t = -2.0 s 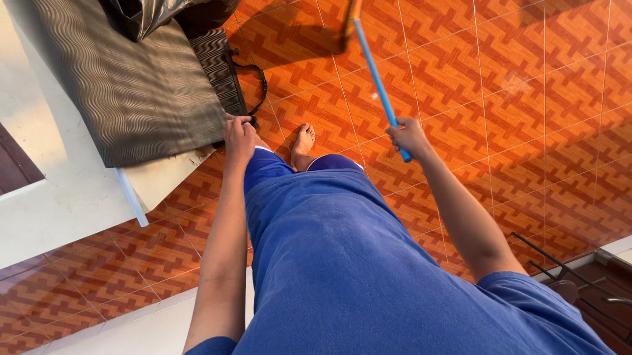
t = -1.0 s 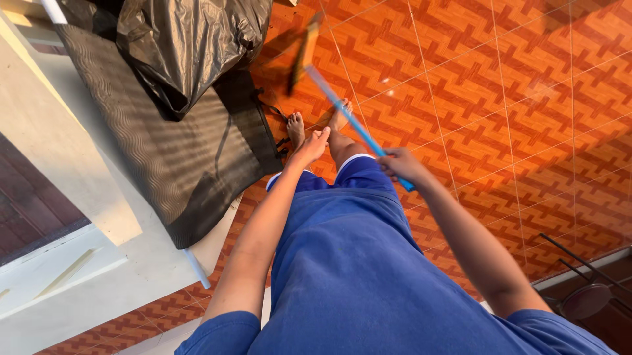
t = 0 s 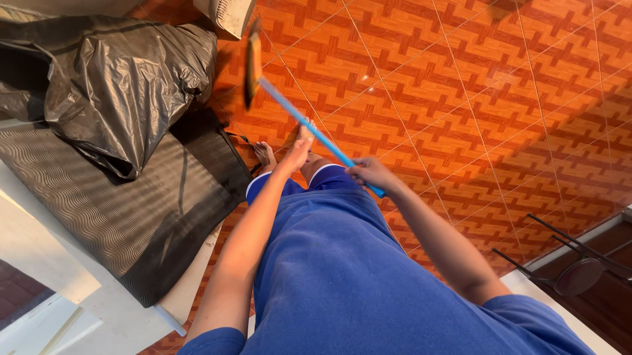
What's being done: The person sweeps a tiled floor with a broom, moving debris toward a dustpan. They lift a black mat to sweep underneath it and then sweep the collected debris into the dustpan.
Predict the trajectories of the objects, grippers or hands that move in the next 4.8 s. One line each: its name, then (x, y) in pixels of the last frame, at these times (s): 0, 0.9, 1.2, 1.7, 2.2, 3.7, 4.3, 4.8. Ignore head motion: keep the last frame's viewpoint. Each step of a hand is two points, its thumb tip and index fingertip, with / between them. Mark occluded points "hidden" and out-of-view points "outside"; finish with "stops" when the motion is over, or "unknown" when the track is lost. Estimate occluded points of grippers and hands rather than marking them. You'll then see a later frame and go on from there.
broom with blue handle: (301, 118) (353, 72) (317, 120) (414, 105) (312, 231) (350, 152) (339, 193) (379, 11)
left hand: (316, 130)/(318, 139) (309, 124)/(311, 132) (307, 134)/(310, 140) (308, 135)/(307, 136) (322, 220)/(310, 221) (338, 165)/(333, 176) (334, 213)/(334, 213) (363, 56)/(363, 67)
right hand: (345, 171)/(345, 174) (381, 140)/(378, 139) (348, 169)/(345, 167) (403, 153)/(402, 156) (292, 247)/(292, 254) (302, 185)/(301, 190) (306, 219)/(306, 224) (343, 70)/(346, 77)

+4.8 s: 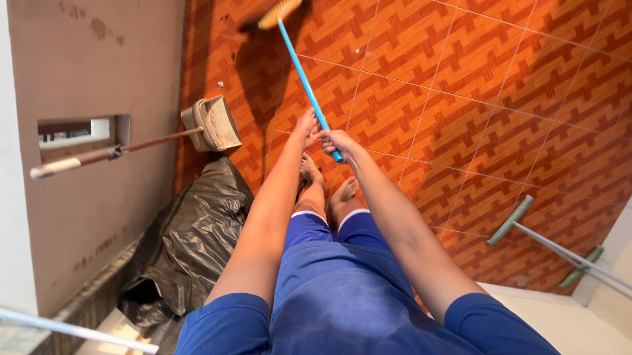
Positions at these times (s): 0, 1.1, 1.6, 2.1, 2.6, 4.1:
broom with blue handle: (299, 69) (309, 89) (253, 77) (208, 104) (212, 102) (212, 108)
beige long-handled dustpan: (210, 125) (210, 125) (210, 125) (210, 125) (210, 136) (261, 164)
left hand: (319, 106)/(326, 112) (340, 67)/(346, 74) (241, 130)/(250, 130) (110, 156)/(140, 134) (172, 174)/(174, 180) (255, 205)/(255, 209)
right hand: (313, 131)/(320, 133) (361, 98)/(373, 101) (330, 93)/(341, 95) (281, 117)/(295, 118) (285, 101)/(294, 88) (270, 52)/(281, 57)

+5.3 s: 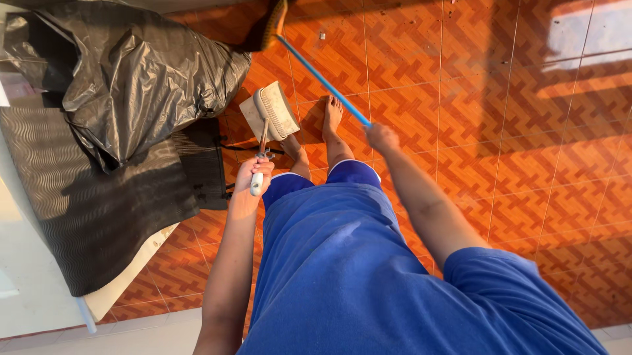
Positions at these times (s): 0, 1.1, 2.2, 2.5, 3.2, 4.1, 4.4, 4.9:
broom with blue handle: (314, 72) (416, 98) (477, 91) (399, 101) (475, 86) (451, 75) (347, 103) (486, 82)
beige long-handled dustpan: (269, 114) (267, 122) (272, 118) (278, 114) (295, 133) (304, 109) (310, 111) (323, 105)
left hand: (264, 151)/(262, 155) (262, 159)/(260, 163) (272, 162)/(271, 164) (282, 173)/(282, 174) (296, 166)/(296, 168) (320, 136)/(317, 138) (324, 138)/(321, 138) (332, 131)/(329, 130)
right hand: (361, 123)/(371, 131) (454, 137)/(474, 156) (517, 125)/(538, 141) (464, 130)/(481, 134) (531, 120)/(551, 137) (495, 119)/(504, 130) (396, 148)/(398, 149) (519, 121)/(526, 127)

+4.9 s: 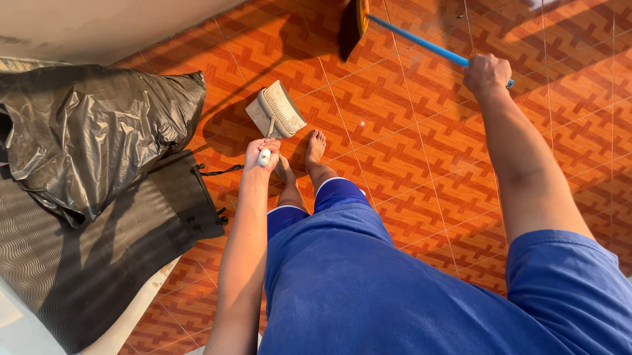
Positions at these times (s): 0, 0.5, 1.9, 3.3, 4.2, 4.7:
broom with blue handle: (415, 39) (306, 91) (326, 128) (382, 145) (425, 129) (441, 97)
beige long-handled dustpan: (275, 111) (298, 94) (266, 133) (320, 127) (370, 103) (376, 82)
left hand: (271, 134)/(268, 135) (296, 126)/(291, 128) (263, 163)/(260, 165) (303, 148)/(299, 152) (327, 130)/(326, 142) (350, 110)/(346, 119)
right hand: (460, 69)/(471, 73) (364, 150)/(360, 136) (330, 179)/(327, 170) (365, 221)/(365, 225) (408, 158)/(412, 162) (433, 186)/(433, 186)

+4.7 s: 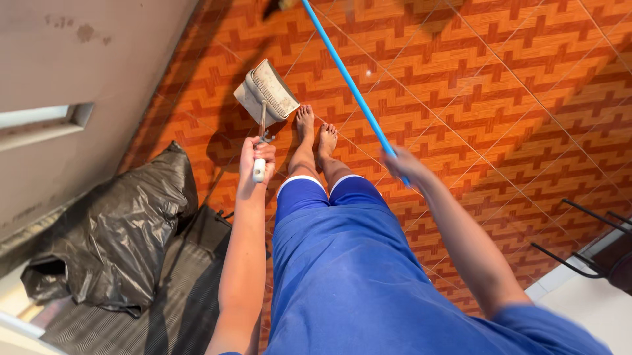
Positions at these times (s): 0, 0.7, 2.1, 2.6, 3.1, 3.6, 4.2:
broom with blue handle: (342, 67) (377, 122) (448, 108) (469, 85) (521, 136) outside (480, 106)
beige long-handled dustpan: (266, 95) (272, 63) (370, 50) (369, 51) (387, 27) (327, 51) (292, 39)
left hand: (257, 134)/(258, 144) (247, 116)/(245, 130) (304, 91)/(305, 104) (321, 84)/(320, 97) (317, 84)/(320, 98) (288, 110)/(292, 123) (273, 103)/(280, 115)
right hand: (381, 158)/(381, 158) (370, 156)/(377, 157) (422, 154)/(424, 156) (476, 188)/(476, 193) (486, 163)/(488, 167) (398, 48)/(407, 45) (501, 166)/(508, 170)

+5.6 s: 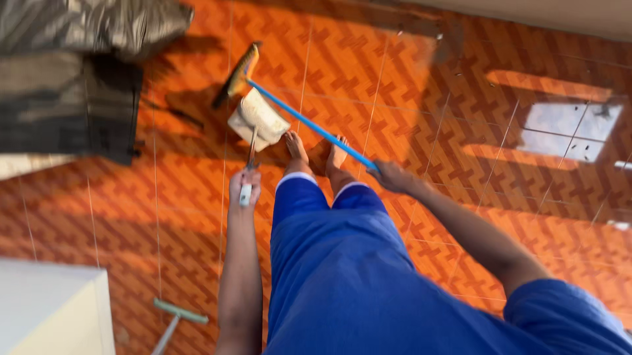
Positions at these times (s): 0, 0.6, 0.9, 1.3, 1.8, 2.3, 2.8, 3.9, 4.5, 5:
broom with blue handle: (294, 113) (198, 126) (294, 88) (264, 56) (306, 49) (372, 47) (282, 24) (293, 32) (479, 74) (417, 63)
beige long-handled dustpan: (258, 120) (211, 151) (192, 153) (179, 139) (214, 89) (253, 55) (242, 40) (254, 44) (328, 34) (352, 24)
left hand: (247, 157)/(247, 162) (205, 184)/(211, 192) (199, 187)/(204, 193) (181, 173)/(186, 178) (194, 143)/(201, 150) (197, 103)/(204, 112) (215, 80)/(212, 82) (222, 69)/(217, 80) (279, 50)/(278, 63) (327, 44)/(324, 47)
right hand: (365, 172)/(370, 170) (247, 131)/(255, 125) (354, 115)/(373, 114) (334, 100)/(349, 105) (362, 87)/(377, 98) (432, 110)/(443, 121) (340, 83)/(346, 87) (339, 89)/(346, 92) (501, 149)/(502, 172) (444, 132)/(445, 132)

